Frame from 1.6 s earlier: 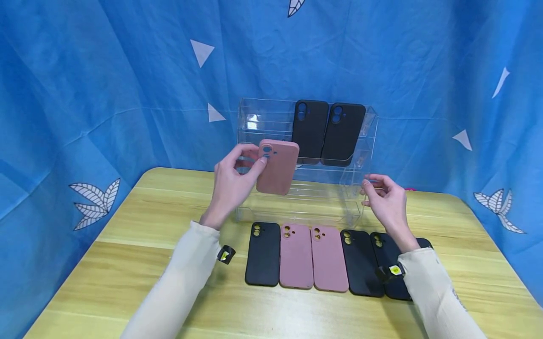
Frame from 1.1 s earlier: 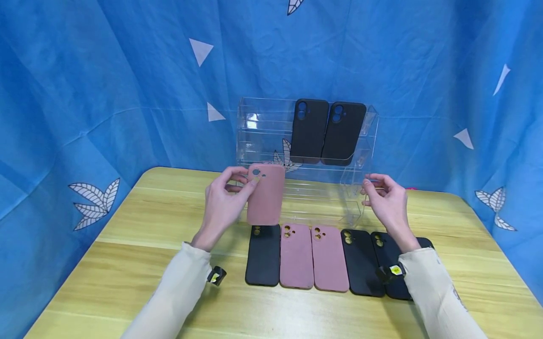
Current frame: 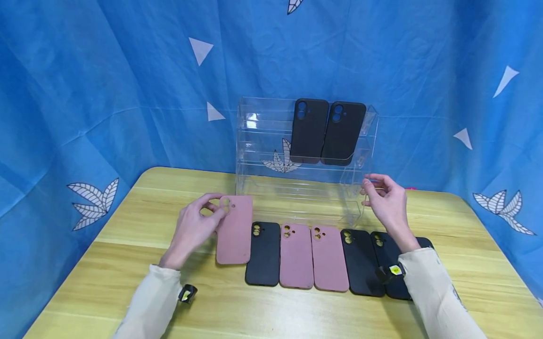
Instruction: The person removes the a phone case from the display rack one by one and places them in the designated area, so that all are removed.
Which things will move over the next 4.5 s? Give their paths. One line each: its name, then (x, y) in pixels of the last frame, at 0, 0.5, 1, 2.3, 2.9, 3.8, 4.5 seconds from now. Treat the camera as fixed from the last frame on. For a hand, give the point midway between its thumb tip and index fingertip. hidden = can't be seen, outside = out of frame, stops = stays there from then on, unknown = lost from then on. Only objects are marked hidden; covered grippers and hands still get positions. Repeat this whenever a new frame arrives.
pink phone case: (235, 230) (230, 244) (228, 249) (233, 255) stops
left hand: (228, 200) (227, 213) (224, 224) (226, 225) (236, 181) (278, 135) (297, 122)

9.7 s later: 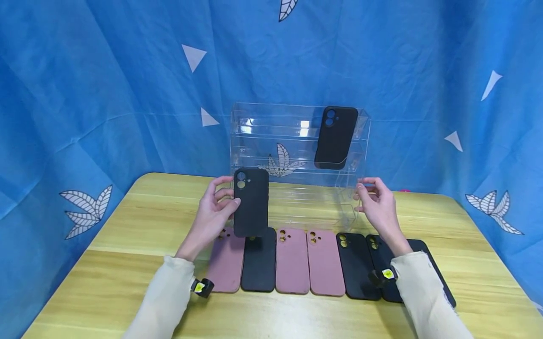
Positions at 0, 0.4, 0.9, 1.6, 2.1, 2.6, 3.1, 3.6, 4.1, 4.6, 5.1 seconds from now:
black phone case: (251, 202) (245, 213) (227, 221) (208, 234) (197, 248) (196, 253) (197, 256) (197, 257) (195, 246) stops
left hand: (238, 188) (228, 196) (211, 202) (196, 211) (188, 223) (192, 231) (193, 236) (193, 235) (206, 216) (241, 188) (274, 168)

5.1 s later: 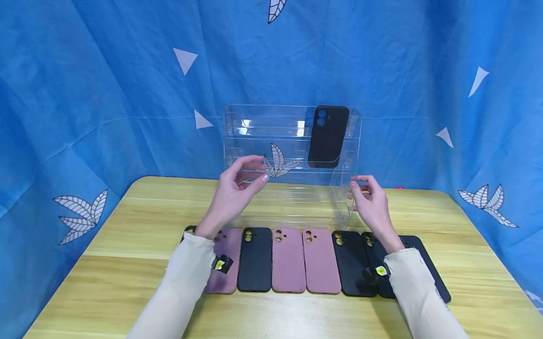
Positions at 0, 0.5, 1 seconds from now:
left hand: (268, 168) (290, 148) (304, 135)

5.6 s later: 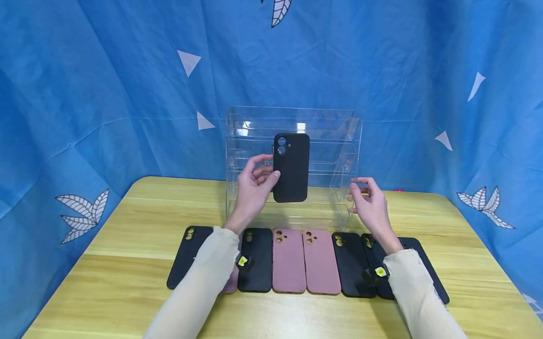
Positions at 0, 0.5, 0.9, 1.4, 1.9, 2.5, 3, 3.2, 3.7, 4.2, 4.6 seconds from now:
black phone case: (291, 168) (280, 178) (264, 182) (244, 187) (223, 194) (196, 202) (181, 217) (177, 222) (172, 234) (161, 244) (158, 252)
left hand: (277, 164) (266, 175) (250, 179) (230, 184) (210, 191) (184, 199) (171, 208) (168, 212) (166, 221) (156, 232) (153, 240)

